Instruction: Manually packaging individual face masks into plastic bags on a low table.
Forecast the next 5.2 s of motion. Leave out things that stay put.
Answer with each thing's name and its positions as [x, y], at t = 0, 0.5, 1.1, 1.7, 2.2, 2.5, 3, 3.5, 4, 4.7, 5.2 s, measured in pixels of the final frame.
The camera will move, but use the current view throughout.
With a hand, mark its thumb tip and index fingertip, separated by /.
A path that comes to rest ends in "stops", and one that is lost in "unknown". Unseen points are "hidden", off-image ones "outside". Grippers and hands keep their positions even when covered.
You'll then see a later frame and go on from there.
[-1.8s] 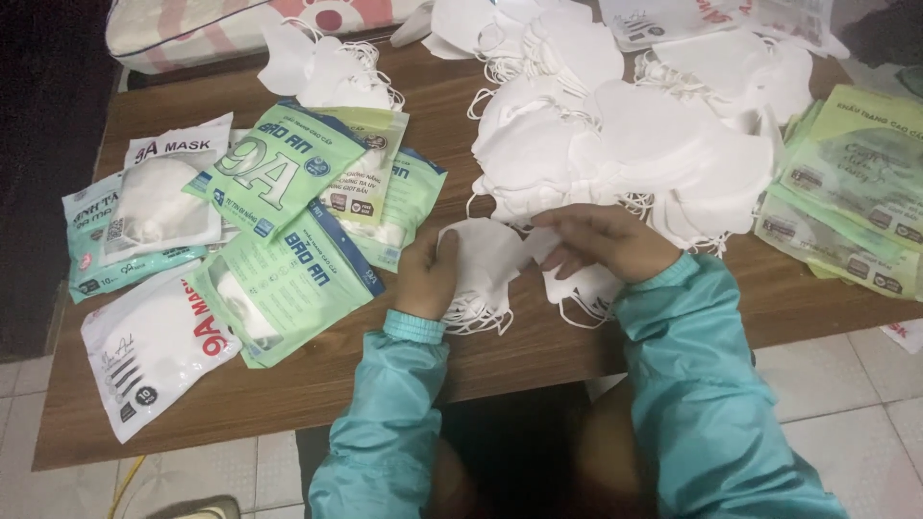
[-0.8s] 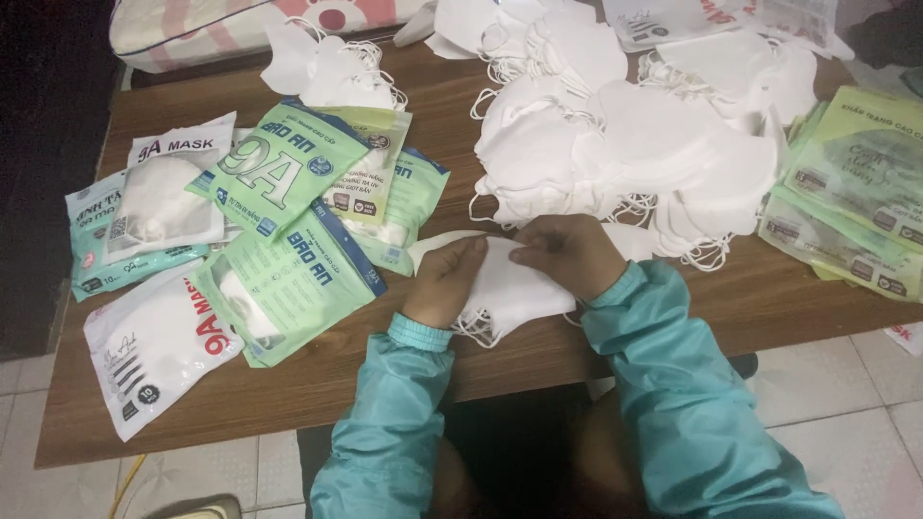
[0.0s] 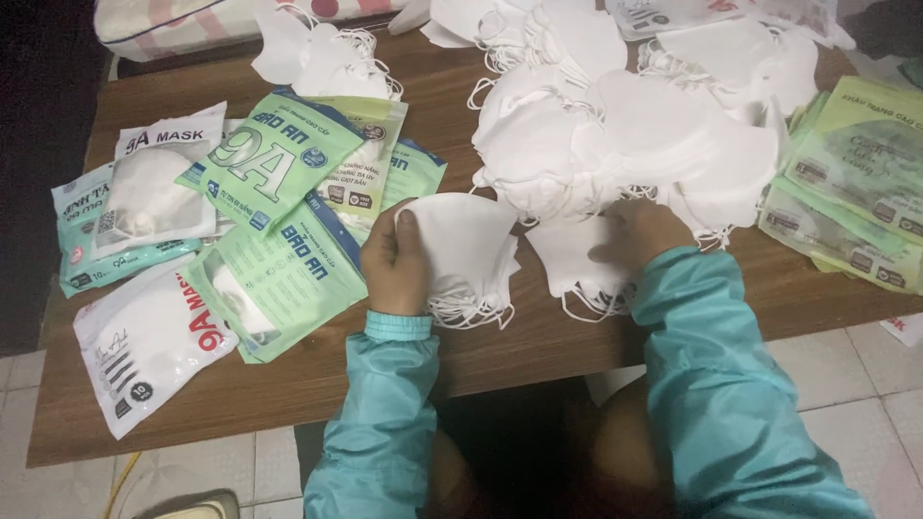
white face mask: [574, 252] [574, 248] [500, 271] [477, 241] stops
white face mask: hidden hidden hidden [577, 251] [577, 251] [577, 251] [587, 247] [575, 251] [583, 256] [568, 260] [573, 223]
left hand: [402, 217]/[415, 202] [413, 218]/[421, 204] [481, 236]/[495, 229] [435, 220]/[440, 205] [435, 222]/[442, 206] [438, 222]/[442, 207] [439, 221]/[441, 206] [442, 223]/[443, 209] stops
right hand: [594, 255]/[609, 217] [597, 228]/[592, 201] [502, 252]/[498, 235] [592, 234]/[594, 207] [593, 250]/[608, 222] [595, 249]/[612, 215] [611, 224]/[611, 192] [578, 233]/[575, 202] [601, 246]/[570, 207] [549, 307]/[540, 236] [610, 195]/[599, 165]

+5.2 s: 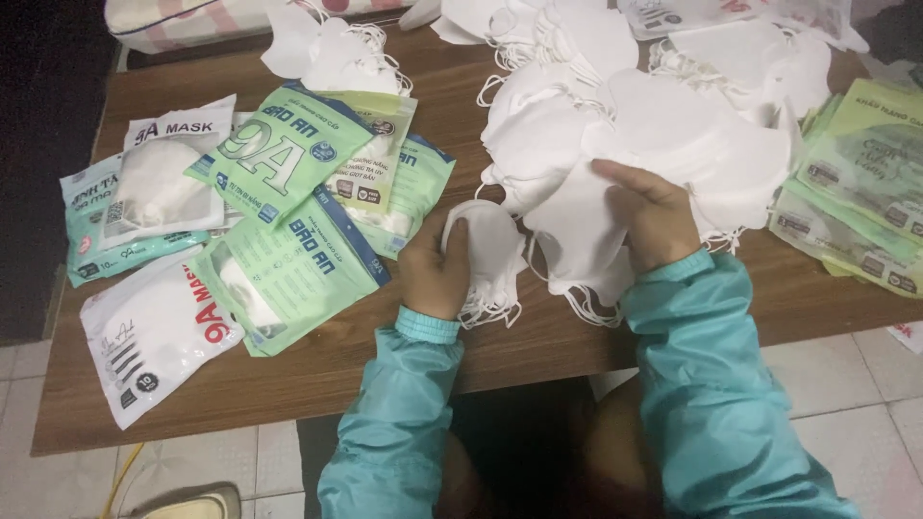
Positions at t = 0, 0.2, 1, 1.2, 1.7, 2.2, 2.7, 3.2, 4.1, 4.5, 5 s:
stack of white face masks: [487, 262] [485, 269] [485, 266] [485, 283] [490, 286] [496, 278] [486, 264] [485, 262] [487, 279] [490, 283] [484, 274]
white face mask: [580, 223] [560, 224] [539, 231] [519, 243] [510, 260] [501, 258] [485, 244] [484, 241] hidden hidden hidden
white face mask: hidden hidden hidden hidden hidden hidden [577, 258] [578, 256] [509, 250] [509, 256] [494, 236]
left hand: [452, 221]/[456, 207] [452, 221]/[459, 209] [445, 218]/[449, 206] [444, 222]/[455, 215] [469, 222]/[479, 220] [471, 241]/[470, 202] [450, 228]/[439, 192] [443, 217]/[440, 206] [481, 226]/[489, 220] [490, 230]/[504, 226] [445, 222]/[454, 210]
right hand: [617, 195]/[607, 165] [604, 186]/[582, 170] [574, 209]/[566, 198] [569, 216]/[556, 210] [541, 232]/[533, 229] [535, 236]/[531, 224] [598, 258]/[608, 224] [612, 240]/[606, 220] [532, 234]/[535, 219] [524, 233]/[530, 222] [575, 238]/[584, 223]

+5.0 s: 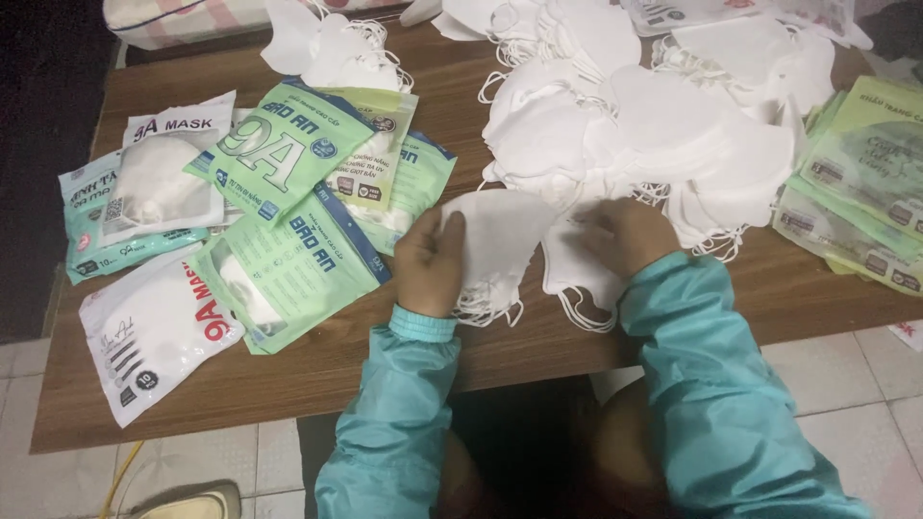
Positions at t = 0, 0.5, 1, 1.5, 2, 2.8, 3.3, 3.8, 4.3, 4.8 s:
white face mask: [577, 259] [579, 259] [575, 266] [577, 262] [587, 256] [575, 251] [542, 264] [529, 269] [474, 223] [478, 226]
white face mask: hidden hidden hidden hidden hidden hidden hidden hidden [575, 265] [594, 267]
left hand: [449, 218]/[457, 206] [446, 214]/[454, 201] [443, 213]/[452, 200] [444, 214]/[452, 200] [445, 213]/[452, 198] [446, 211]/[452, 198] [473, 221]/[484, 213] [500, 241]/[506, 229] [420, 211]/[428, 196] [435, 218]/[433, 179]
right hand: [579, 236]/[587, 221] [603, 248]/[609, 225] [591, 265]/[601, 239] [601, 261]/[609, 233] [629, 231]/[623, 211] [596, 227]/[598, 209] [566, 249]/[566, 233] [546, 248]/[545, 235] [587, 260]/[607, 229] [616, 257]/[606, 241]

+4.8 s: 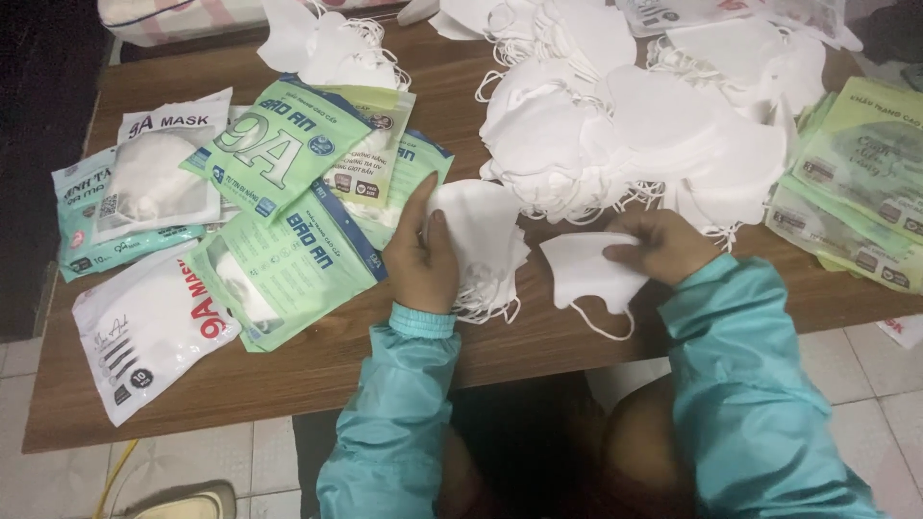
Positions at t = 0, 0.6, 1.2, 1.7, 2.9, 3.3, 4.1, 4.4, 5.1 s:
stack of white face masks: [483, 257] [490, 259] [493, 271] [489, 266] [488, 263] [488, 264] [489, 277] [486, 270] [484, 269]
white face mask: [591, 268] [569, 254] [493, 234] [483, 238] [481, 233] [480, 234] hidden hidden hidden
white face mask: hidden hidden hidden [542, 169] [556, 176] [553, 177] [514, 206] [492, 215] [484, 236]
left hand: [435, 218]/[433, 180] [465, 218]/[467, 199] [462, 220]/[466, 212] [449, 223]/[421, 176] [446, 225]/[453, 207] [447, 225]/[452, 207] [448, 214]/[447, 208] [443, 218]/[449, 213] [444, 226]/[453, 225]
right hand: [613, 258]/[603, 242] [586, 238]/[574, 207] [550, 191]/[554, 160] [564, 184]/[594, 149] [585, 186]/[622, 156] [589, 185]/[609, 164] [562, 177]/[562, 171] [550, 188]/[549, 181] [567, 192]/[598, 150]

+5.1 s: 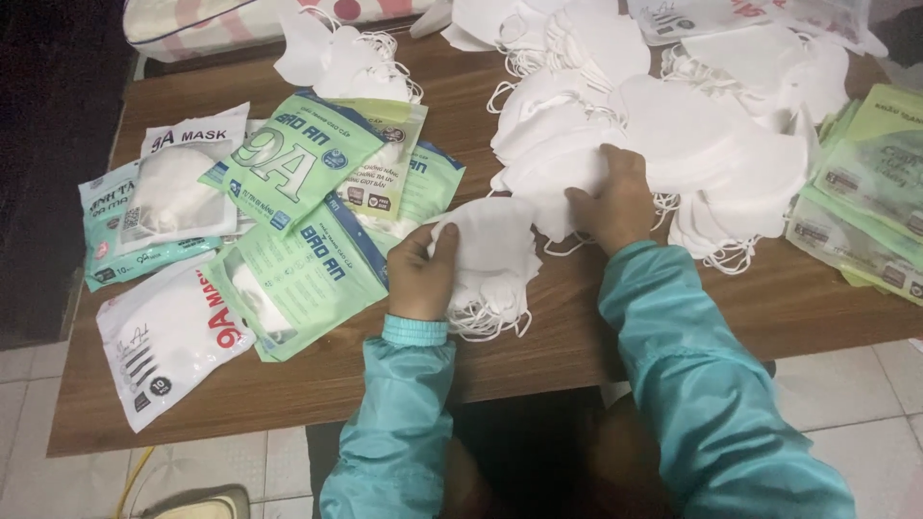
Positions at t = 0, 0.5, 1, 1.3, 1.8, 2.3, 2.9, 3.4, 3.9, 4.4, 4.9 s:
stack of white face masks: [487, 271] [489, 271] [488, 289] [489, 282] [487, 280] [487, 278] [482, 279] [486, 276] [491, 275] [491, 270] [491, 289]
white face mask: [555, 180] [553, 188] [506, 211] [486, 234] [460, 227] [464, 233] [469, 236] [458, 229] [485, 249] [488, 248] hidden
white face mask: hidden hidden hidden hidden hidden hidden hidden [547, 183] [553, 179] [573, 155] [500, 224]
left hand: [447, 229]/[456, 227] [448, 230]/[457, 227] [432, 222]/[445, 223] [428, 212]/[446, 221] [414, 219]/[420, 214] [425, 223]/[434, 220] [416, 210]/[435, 221] [408, 218]/[416, 216] [463, 244]/[457, 224] [457, 246]/[461, 229] [465, 223]/[466, 232]
right hand: [573, 193]/[604, 150] [581, 187]/[594, 160] [555, 181]/[556, 162] [521, 215]/[522, 199] [569, 200]/[572, 174] [574, 190]/[576, 181] [504, 227]/[510, 239] [577, 187]/[574, 169] [580, 191]/[579, 182] [594, 176]/[581, 159] [528, 234]/[510, 218]

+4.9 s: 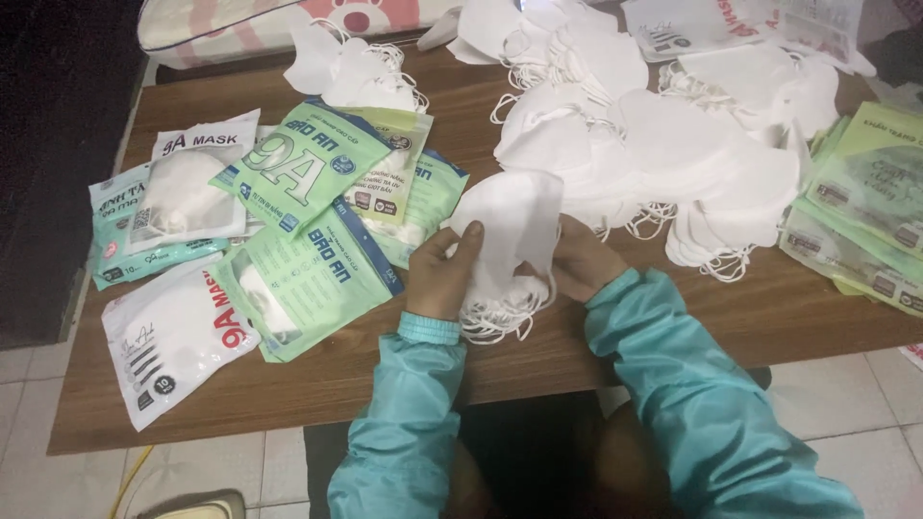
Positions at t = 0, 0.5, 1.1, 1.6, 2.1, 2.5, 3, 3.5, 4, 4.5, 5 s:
stack of white face masks: [499, 291] [497, 283] [492, 287] [495, 287] [485, 285] [599, 273] [606, 270] stops
white face mask: [508, 228] [504, 203] [482, 229] [456, 236] [379, 208] [424, 226] [481, 231] [494, 238] [478, 239] hidden hidden
white face mask: hidden hidden hidden hidden hidden hidden hidden [603, 184] [604, 198] [511, 241] [493, 240]
left hand: [475, 226]/[474, 235] [464, 234]/[465, 238] [484, 222]/[469, 227] [432, 231]/[408, 213] [342, 221]/[351, 221] [401, 219]/[404, 223] [456, 222]/[448, 196] [468, 228]/[461, 195] [449, 227]/[450, 211] [461, 224]/[466, 214] [450, 220]/[455, 209]
right hand: [535, 239]/[517, 223] [590, 176]/[542, 188] [511, 255]/[517, 243] [531, 229]/[526, 219] [465, 319]/[462, 284] [604, 299]/[583, 272] [636, 227]/[637, 194] [620, 233]/[631, 206] [658, 181]/[666, 175] [550, 221]/[548, 216] [601, 246]/[637, 213]

